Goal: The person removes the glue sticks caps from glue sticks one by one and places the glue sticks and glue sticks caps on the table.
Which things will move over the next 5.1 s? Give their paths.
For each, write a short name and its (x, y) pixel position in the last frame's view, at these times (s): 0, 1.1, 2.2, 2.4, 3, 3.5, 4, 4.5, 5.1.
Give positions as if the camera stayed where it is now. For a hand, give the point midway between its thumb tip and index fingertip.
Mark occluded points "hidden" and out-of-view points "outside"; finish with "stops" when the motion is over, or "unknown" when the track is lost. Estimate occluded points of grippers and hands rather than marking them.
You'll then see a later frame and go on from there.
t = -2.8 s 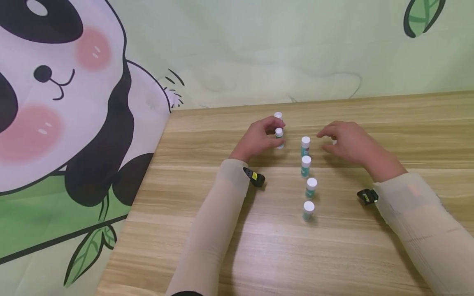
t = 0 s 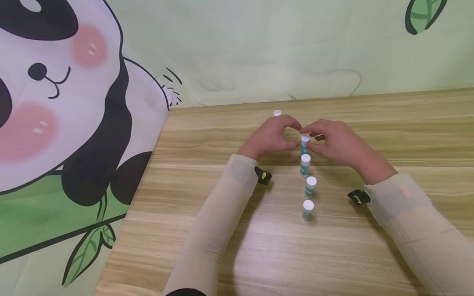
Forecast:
teal glue stick: (304, 149) (304, 143) (299, 135) (299, 131) (298, 128) (299, 128) (299, 132) stops
white glue stick cap: (305, 140) (307, 137) (310, 131) (311, 128) (312, 125) (312, 125) (311, 128) (312, 128) (318, 129)
right hand: (296, 140) (296, 140) (297, 133) (299, 131) (300, 127) (299, 126) (300, 129) (301, 130) (306, 130)

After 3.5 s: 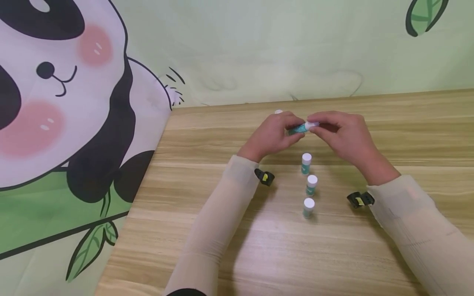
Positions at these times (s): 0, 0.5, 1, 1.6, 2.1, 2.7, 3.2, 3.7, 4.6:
teal glue stick: (300, 128) (300, 132) (299, 133) (296, 132) (293, 133) (287, 136) (283, 140) (280, 142) (278, 147)
white glue stick cap: (313, 125) (312, 128) (313, 128) (319, 129) (320, 134) (325, 140) (330, 145) (334, 151) (340, 157)
left hand: (297, 132) (297, 135) (295, 137) (291, 137) (289, 138) (284, 140) (279, 143) (276, 144) (274, 149)
right hand: (300, 126) (301, 129) (302, 129) (307, 130) (310, 135) (314, 141) (319, 145) (323, 151) (326, 157)

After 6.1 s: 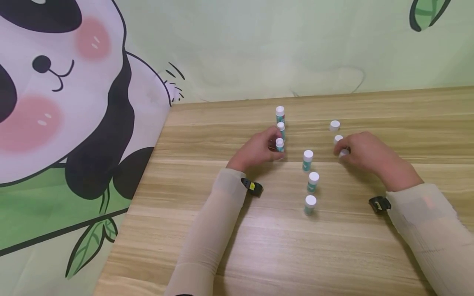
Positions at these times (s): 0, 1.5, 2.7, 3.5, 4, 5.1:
right hand: (327, 155) (319, 150) (310, 153) (305, 154) (301, 156) (297, 155)

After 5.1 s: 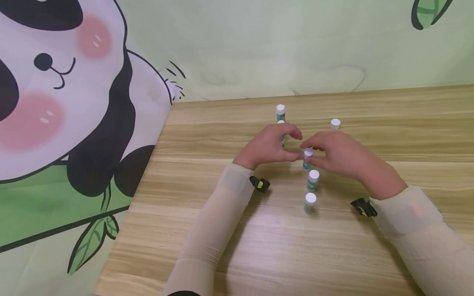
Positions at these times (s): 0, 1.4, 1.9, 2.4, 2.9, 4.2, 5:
teal glue stick: (307, 164) (305, 148) (299, 142) (299, 140) (299, 138) (305, 141) (307, 141)
white glue stick cap: (308, 153) (312, 144) (312, 140) (314, 138) (315, 136) stops
right hand: (297, 154) (299, 148) (300, 143) (301, 142) (302, 140) (305, 135) (306, 136)

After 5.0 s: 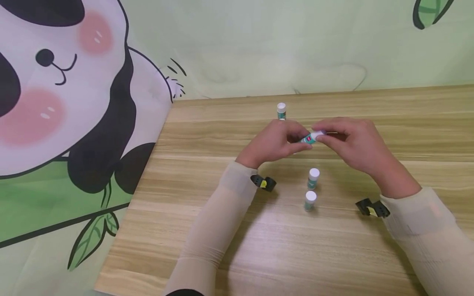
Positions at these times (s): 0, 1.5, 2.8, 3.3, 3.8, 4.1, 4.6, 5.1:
teal glue stick: (307, 140) (304, 151) (300, 151) (300, 149) (296, 150) (293, 150) (290, 151) (288, 153)
white glue stick cap: (318, 135) (318, 142) (321, 139) (322, 140) (325, 140) (326, 142) (329, 145) (330, 148)
left hand: (302, 145) (301, 151) (295, 154) (294, 152) (292, 152) (290, 152) (287, 153) (285, 154)
right hand: (306, 135) (308, 143) (310, 141) (311, 142) (312, 142) (313, 144) (317, 146) (319, 149)

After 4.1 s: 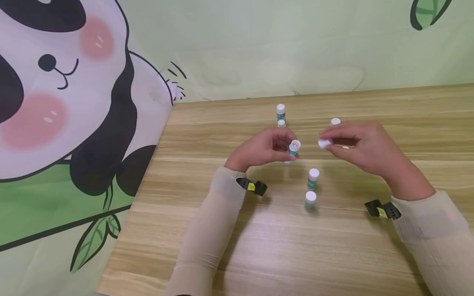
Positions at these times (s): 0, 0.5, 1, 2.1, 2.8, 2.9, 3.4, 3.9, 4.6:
teal glue stick: (293, 151) (290, 152) (288, 154) (282, 156) (279, 159) (279, 160) (278, 162) stops
white glue stick cap: (325, 143) (329, 145) (330, 149) (336, 156) (341, 158) (342, 158) (346, 160) (349, 163) (353, 166)
left hand: (289, 153) (286, 154) (284, 155) (279, 157) (277, 161) stops
right hand: (313, 145) (317, 147) (318, 150) (323, 156) (328, 159) (328, 159) (332, 160) (335, 162) (337, 165)

